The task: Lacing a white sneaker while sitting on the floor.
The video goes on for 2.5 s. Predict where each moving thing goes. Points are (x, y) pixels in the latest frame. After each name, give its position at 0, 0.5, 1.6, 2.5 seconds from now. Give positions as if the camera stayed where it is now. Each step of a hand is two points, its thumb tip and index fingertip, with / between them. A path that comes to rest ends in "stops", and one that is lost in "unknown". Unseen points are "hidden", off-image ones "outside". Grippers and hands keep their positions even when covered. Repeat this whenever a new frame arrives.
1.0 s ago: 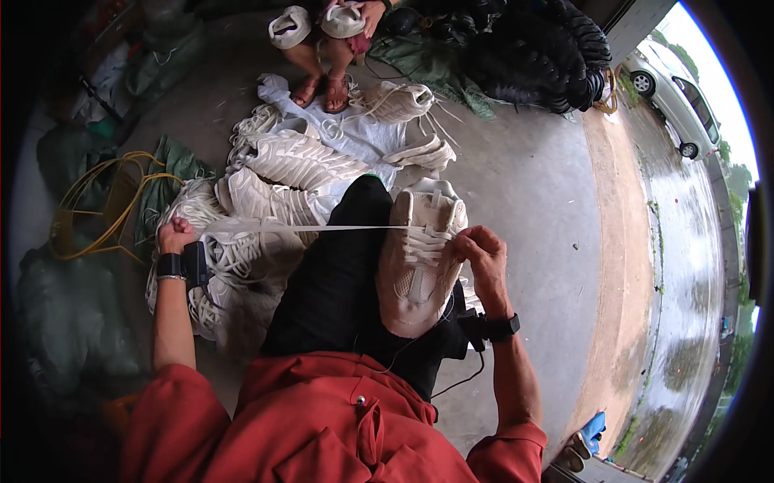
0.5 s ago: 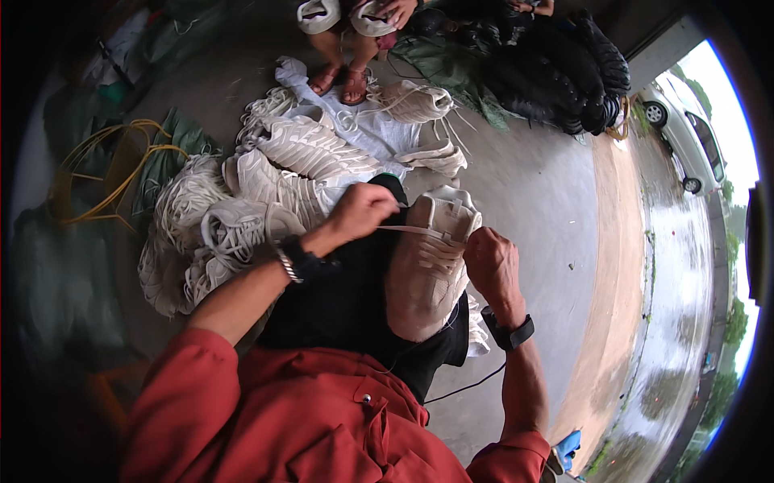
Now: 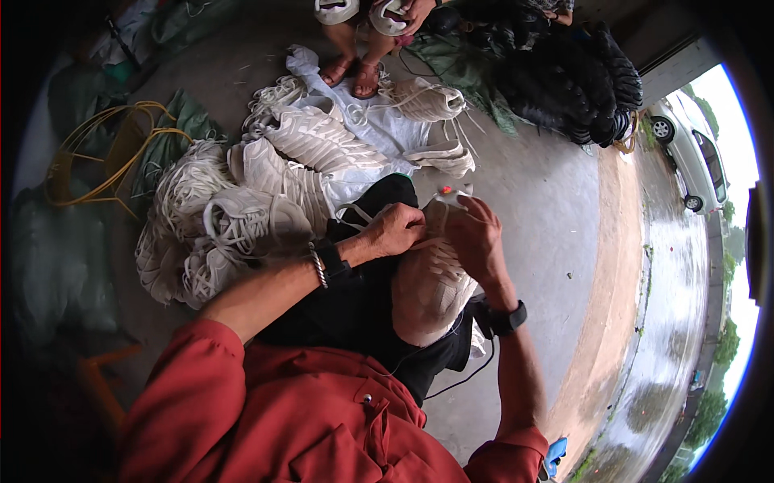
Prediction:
white flat shoelace: (356, 215) (352, 213) (367, 207) (390, 214)
left hand: (425, 229)/(419, 233) (413, 233)/(413, 229) (459, 235)/(456, 237) (460, 242)/(461, 241)
right hand: (454, 229)/(454, 222) (432, 238)/(431, 230) (481, 246)/(480, 236) (474, 253)/(475, 246)

